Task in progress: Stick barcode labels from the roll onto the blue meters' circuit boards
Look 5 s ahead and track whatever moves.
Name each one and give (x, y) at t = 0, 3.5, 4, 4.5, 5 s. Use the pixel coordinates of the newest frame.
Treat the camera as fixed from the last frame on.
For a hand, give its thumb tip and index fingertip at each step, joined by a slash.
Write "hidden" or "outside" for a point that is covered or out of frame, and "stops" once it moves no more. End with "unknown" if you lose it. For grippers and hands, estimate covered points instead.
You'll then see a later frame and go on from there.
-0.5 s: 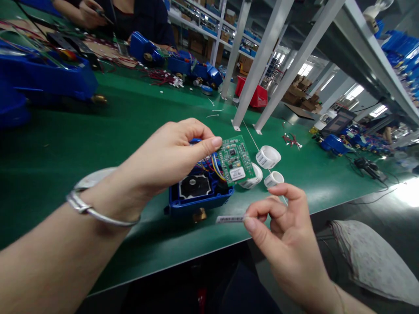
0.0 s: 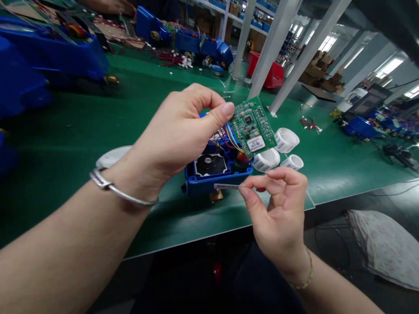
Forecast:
green circuit board: (253, 127) hidden hidden (373, 129) (373, 129)
roll of barcode labels: (113, 159) (113, 159) (113, 159) (185, 159) (190, 131)

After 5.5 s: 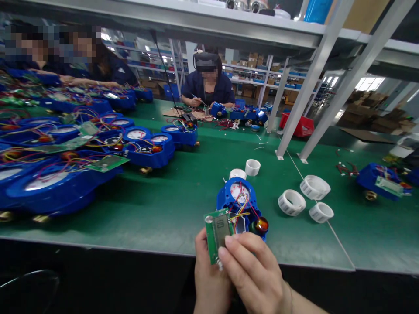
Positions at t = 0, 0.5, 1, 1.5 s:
blue water meter: (241, 212) (230, 213) (248, 210) (244, 208)
green circuit board: (219, 236) (246, 193) (267, 191) (267, 195)
left hand: (232, 241)/(215, 231) (223, 236)/(211, 225) (238, 240)/(219, 225) unknown
right hand: (235, 271)/(219, 250) (262, 206)/(260, 205) (285, 200)/(283, 203) (280, 209)/(281, 214)

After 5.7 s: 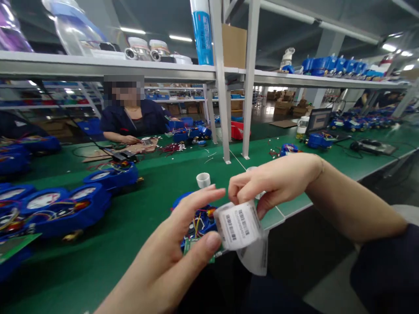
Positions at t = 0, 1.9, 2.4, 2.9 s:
roll of barcode labels: (238, 225) hidden (218, 280) (228, 270)
right hand: (258, 223)/(261, 231) (272, 263)/(262, 254) (255, 273)/(245, 263) (255, 273)/(248, 269)

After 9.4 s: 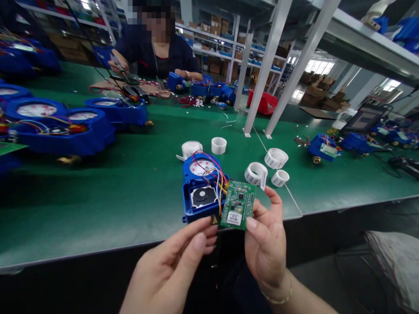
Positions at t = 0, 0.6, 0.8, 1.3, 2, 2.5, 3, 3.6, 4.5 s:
blue water meter: (203, 188) (203, 188) (203, 188) (203, 188) (203, 188) (203, 188) (203, 188) (203, 188) (215, 196)
green circuit board: (238, 205) (243, 202) (246, 201) (245, 200) (243, 199) (229, 186) (213, 168) (215, 171) (210, 174)
barcode label: (264, 180) (287, 187) (253, 248) (249, 232) (250, 231) (246, 237) (221, 217) (219, 214) (220, 210)
left hand: (203, 246)/(208, 230) (229, 219)/(229, 232) (235, 216)/(234, 234) (236, 215)/(235, 231) (236, 213)/(232, 230) (213, 197)/(206, 206) (194, 183)/(196, 186) (195, 184)/(195, 193) (192, 182)/(193, 190)
right hand: (251, 220)/(265, 191) (290, 213)/(292, 199) (266, 251)/(272, 268) (253, 222)/(267, 235) (251, 224)/(267, 235) (256, 243)/(257, 244) (234, 215)/(230, 221) (232, 212)/(228, 217) (214, 213)/(244, 195)

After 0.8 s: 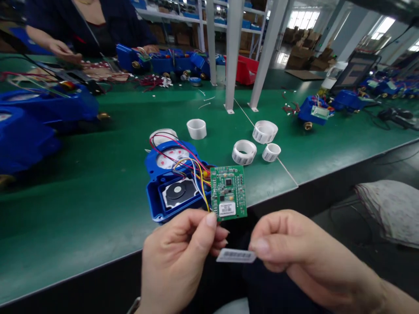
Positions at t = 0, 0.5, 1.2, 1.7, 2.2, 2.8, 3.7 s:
blue water meter: (176, 181) (176, 181) (176, 181) (176, 181) (176, 181) (176, 181) (192, 192)
green circuit board: (228, 192) (226, 191) (224, 190) (199, 180) (172, 161) (176, 165) (171, 169)
barcode label: (236, 256) (231, 235) (232, 233) (229, 239) (201, 216) (198, 213) (198, 208)
left hand: (215, 214)/(218, 234) (216, 213)/(219, 231) (216, 210)/(214, 230) (177, 200)/(169, 213) (146, 187)/(154, 190) (147, 188)/(152, 199) (146, 186)/(149, 196)
right hand: (253, 259)/(264, 274) (233, 222)/(255, 230) (231, 226)/(256, 229) (242, 245)/(245, 244) (216, 211)/(213, 217) (214, 207)/(211, 213) (191, 214)/(225, 185)

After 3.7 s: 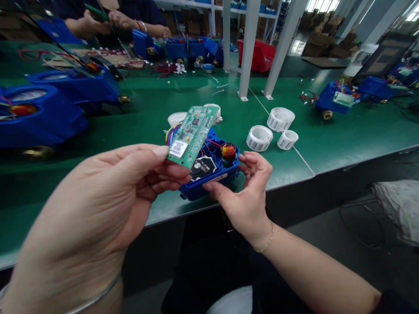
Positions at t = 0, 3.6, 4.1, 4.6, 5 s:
blue water meter: (208, 166) hidden (327, 107) stops
green circuit board: (192, 136) hidden hidden (332, 103) (332, 103)
blue water meter: (79, 90) (54, 104) (84, 104) (76, 152) (86, 171)
green circuit board: hidden (83, 106) (75, 102) (49, 147) (52, 169)
right hand: (209, 184)/(242, 159) (66, 77)/(69, 86) (102, 93)/(108, 96) (101, 136)/(131, 139) (115, 161)/(147, 156)

